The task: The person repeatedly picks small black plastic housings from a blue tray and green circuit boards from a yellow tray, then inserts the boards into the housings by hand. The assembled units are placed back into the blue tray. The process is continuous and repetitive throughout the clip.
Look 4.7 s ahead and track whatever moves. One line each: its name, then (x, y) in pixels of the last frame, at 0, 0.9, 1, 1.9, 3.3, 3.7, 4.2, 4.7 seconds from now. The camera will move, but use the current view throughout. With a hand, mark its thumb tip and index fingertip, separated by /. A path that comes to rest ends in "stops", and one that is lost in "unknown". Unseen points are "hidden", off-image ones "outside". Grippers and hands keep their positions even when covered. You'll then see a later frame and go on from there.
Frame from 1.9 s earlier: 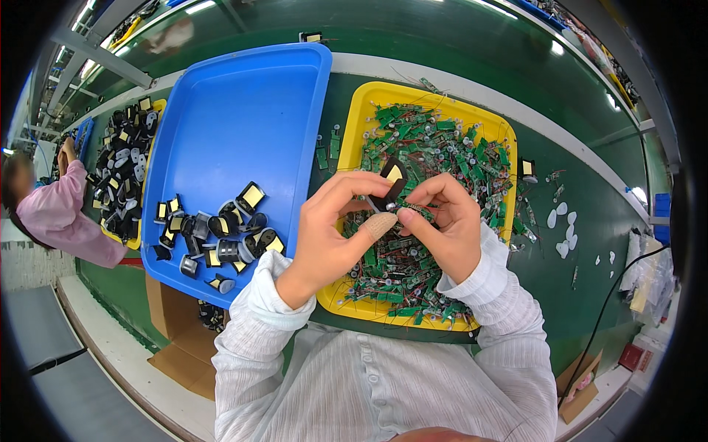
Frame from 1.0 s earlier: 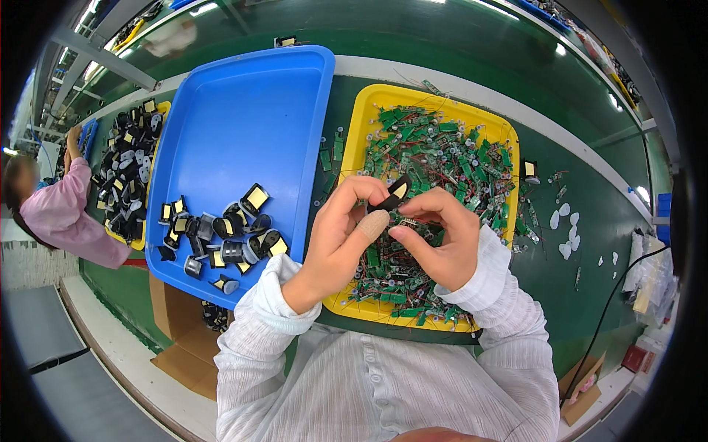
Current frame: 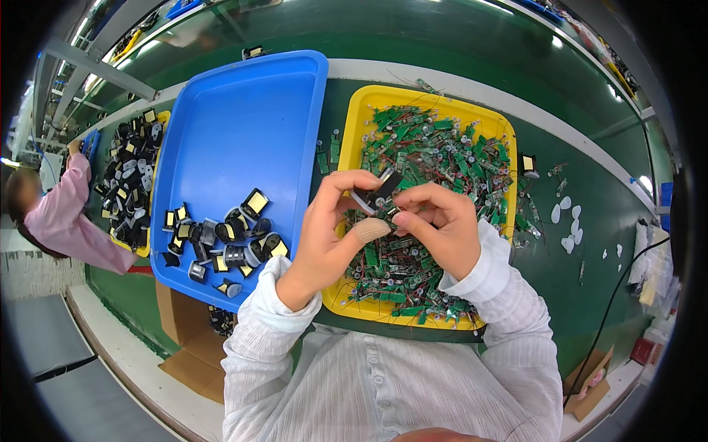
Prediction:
black plastic housing with grey cap: (378, 191) (379, 202) (379, 202) (376, 202) (362, 202) (363, 219) (431, 49) (371, 51)
black plastic housing with grey cap: (256, 202) (256, 202) (256, 202) (256, 202) (256, 202) (256, 202) (262, 199) (270, 181)
left hand: (380, 220)/(369, 184) (378, 211)/(377, 175) (378, 211)/(376, 175) (386, 216)/(375, 176) (380, 223)/(374, 171) (389, 231)/(396, 184) (265, 209)/(252, 204) (278, 201)/(263, 181)
right hand: (397, 221)/(394, 204) (408, 209)/(410, 202) (408, 209)/(411, 202) (401, 214)/(394, 211) (394, 226)/(390, 211) (401, 236)/(403, 225) (458, 59)/(460, 54) (454, 92)/(454, 79)

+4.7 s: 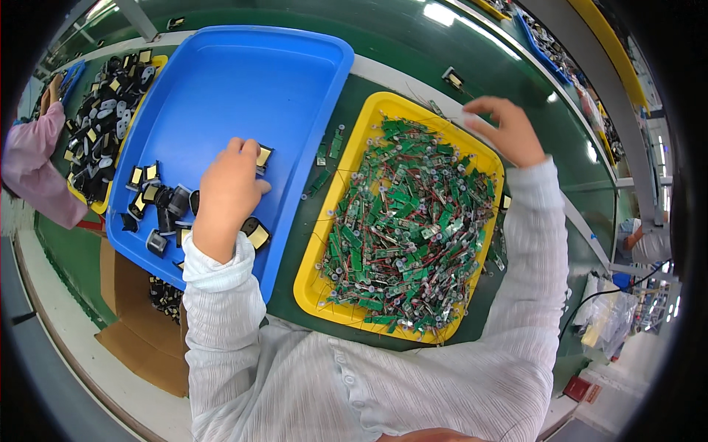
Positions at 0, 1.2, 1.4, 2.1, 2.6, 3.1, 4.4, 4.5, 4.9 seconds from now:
black plastic housing with grey cap: (261, 158) (397, 191) (400, 190) (410, 198) (411, 201) (408, 207) (410, 213) (407, 214) (401, 209)
green circuit board with wires: hidden (445, 210) (419, 209) (419, 232) (414, 235) (409, 228) (405, 235) (403, 236) (406, 227)
left hand: (263, 181)/(253, 156) (388, 213)/(390, 190) (392, 219)/(393, 189) (399, 233)/(399, 205) (396, 229)/(396, 210) (393, 226)/(396, 210) (394, 232)/(397, 216) (391, 233)/(392, 217) (397, 238)/(399, 204)
right hand: (467, 124)/(469, 112) (452, 204)/(445, 203) (426, 214)/(421, 199) (410, 233)/(425, 226) (406, 235)/(418, 227) (400, 232)/(404, 223) (404, 239)/(407, 231) (402, 240)/(405, 231) (410, 230)/(408, 218)

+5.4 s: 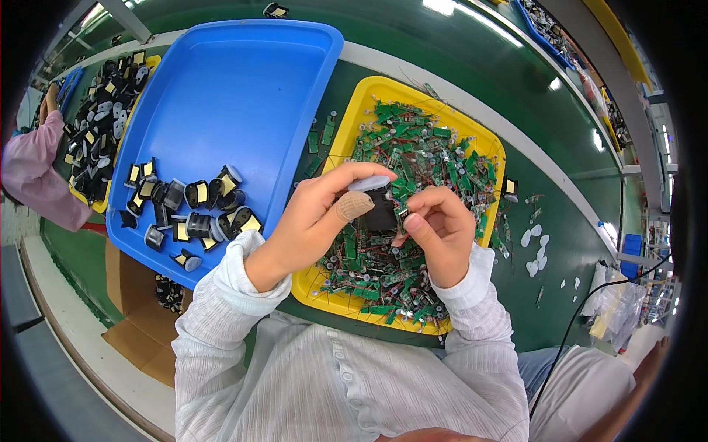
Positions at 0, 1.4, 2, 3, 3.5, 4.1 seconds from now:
black plastic housing with grey cap: (377, 202) (378, 200) (379, 195) (371, 204) (456, 62) (433, 57)
black plastic housing with grey cap: (232, 200) (232, 200) (232, 200) (232, 200) (237, 172) (245, 138)
green circuit board with wires: (400, 211) (395, 216) (387, 216) hidden hidden hidden
left hand: (371, 201)/(384, 173) (379, 214)/(394, 174) (367, 218)/(397, 168) (383, 223)/(396, 174) (249, 169)/(221, 161) (246, 148)/(239, 137)
right hand: (404, 221)/(405, 207) (392, 224)/(395, 219) (387, 221)/(396, 216) (391, 227)/(396, 217) (464, 74)/(470, 71) (386, 141)/(379, 131)

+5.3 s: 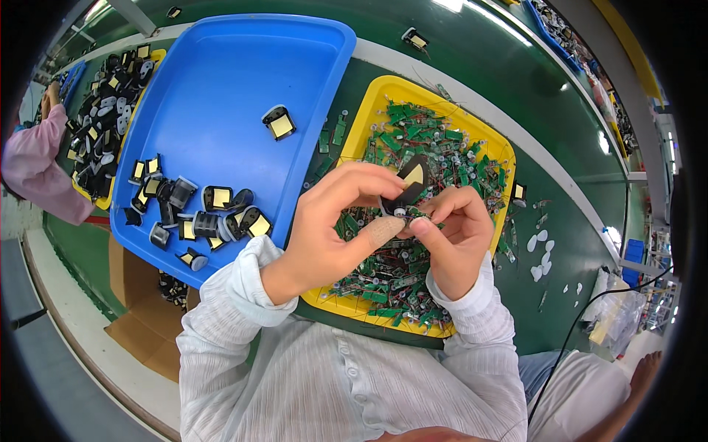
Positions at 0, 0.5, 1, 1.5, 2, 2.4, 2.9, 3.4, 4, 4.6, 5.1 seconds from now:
black plastic housing with grey cap: (407, 185) (408, 190) (396, 191) (407, 186) (394, 182) (396, 190) (387, 198) (395, 202) (402, 194) (412, 198) (381, 197)
green circuit board with wires: (415, 214) (413, 218) (409, 214) (405, 210) (395, 204) (400, 208) (408, 206) (409, 212) (404, 209) (394, 210) (404, 212)
left hand: (398, 223)/(396, 193) (396, 225)/(394, 199) (381, 216)/(382, 198) (391, 213)/(391, 189) (382, 201)/(383, 184) (385, 216)/(387, 189) (378, 194)/(389, 163) (386, 203)/(392, 166) (395, 216)/(403, 161) (384, 219)/(393, 170) (395, 220)/(391, 161)
right hand: (411, 228)/(434, 216) (405, 232)/(430, 221) (417, 218)/(456, 179) (400, 224)/(404, 211) (398, 221)/(398, 205) (399, 222)/(400, 207) (411, 217)/(413, 203) (414, 213)/(416, 203) (403, 215)/(408, 207) (398, 223)/(399, 217) (412, 220)/(413, 204)

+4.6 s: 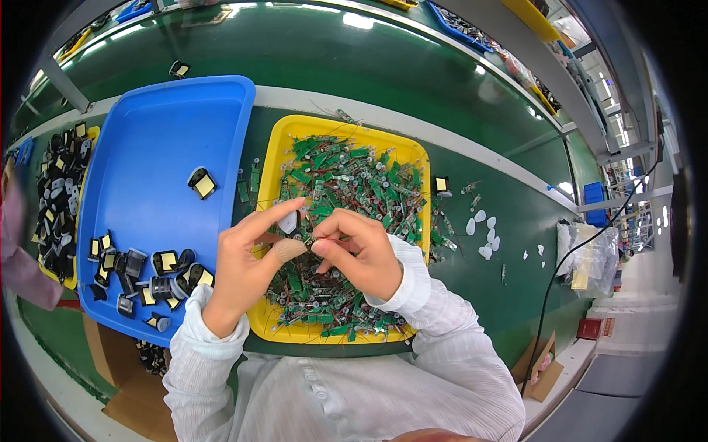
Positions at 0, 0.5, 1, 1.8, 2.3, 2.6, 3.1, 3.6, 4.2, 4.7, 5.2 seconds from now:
black plastic housing with grey cap: (291, 224) (248, 233) (368, 85) (290, 85) stops
black plastic housing with grey cap: (202, 183) (202, 183) (208, 181) (244, 182) (294, 199) (295, 201) (301, 211) (304, 211) (303, 214) (299, 219) (283, 216)
green circuit board with wires: hidden hidden hidden hidden (317, 218) (313, 220) (309, 237) (309, 228) (308, 232) (303, 243) (306, 227)
left hand: (300, 248)/(297, 203) (307, 246)/(291, 195) (200, 199)/(200, 181) (253, 197)/(243, 180) (293, 235)/(289, 204) (297, 237)/(292, 210) (294, 239)/(291, 225) (294, 237)/(296, 216) (293, 238)/(294, 219) (288, 243)/(288, 226) (291, 241)/(274, 206)
right hand: (315, 248)/(314, 242) (327, 242)/(324, 228) (381, 91)/(381, 84) (328, 150)/(327, 146) (321, 223)/(326, 214) (316, 228)/(321, 220) (309, 245)/(313, 234) (315, 236)/(314, 230) (312, 236)/(313, 231) (307, 247)/(305, 238) (312, 242)/(310, 230)

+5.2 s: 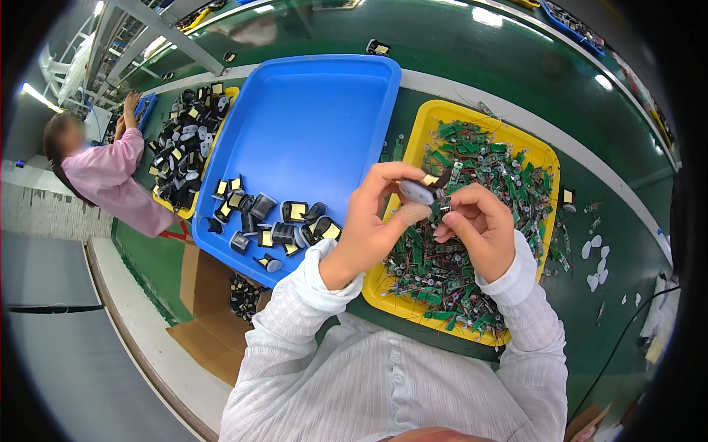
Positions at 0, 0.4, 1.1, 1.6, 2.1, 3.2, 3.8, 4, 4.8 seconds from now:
black plastic housing with grey cap: (425, 188) (427, 200) (427, 202) (430, 207) (432, 195) (429, 199) (431, 198) (438, 201) (514, 83)
black plastic housing with grey cap: (327, 230) (327, 230) (327, 230) (327, 230) (327, 230) (327, 230) (327, 230) (327, 230) (323, 197)
left hand: (428, 212)/(419, 176) (422, 203)/(433, 170) (427, 213)/(436, 173) (426, 218)/(436, 176) (432, 220)/(442, 175) (430, 216)/(435, 174) (429, 215)/(439, 177) (431, 216)/(442, 177) (318, 225)/(314, 209)
right hand: (445, 219)/(446, 208) (451, 215)/(454, 202) (445, 225)/(451, 207) (442, 226)/(441, 220) (440, 222)/(443, 218) (437, 226)/(438, 211) (436, 226)/(439, 213) (441, 227)/(446, 216) (518, 97)/(521, 90)

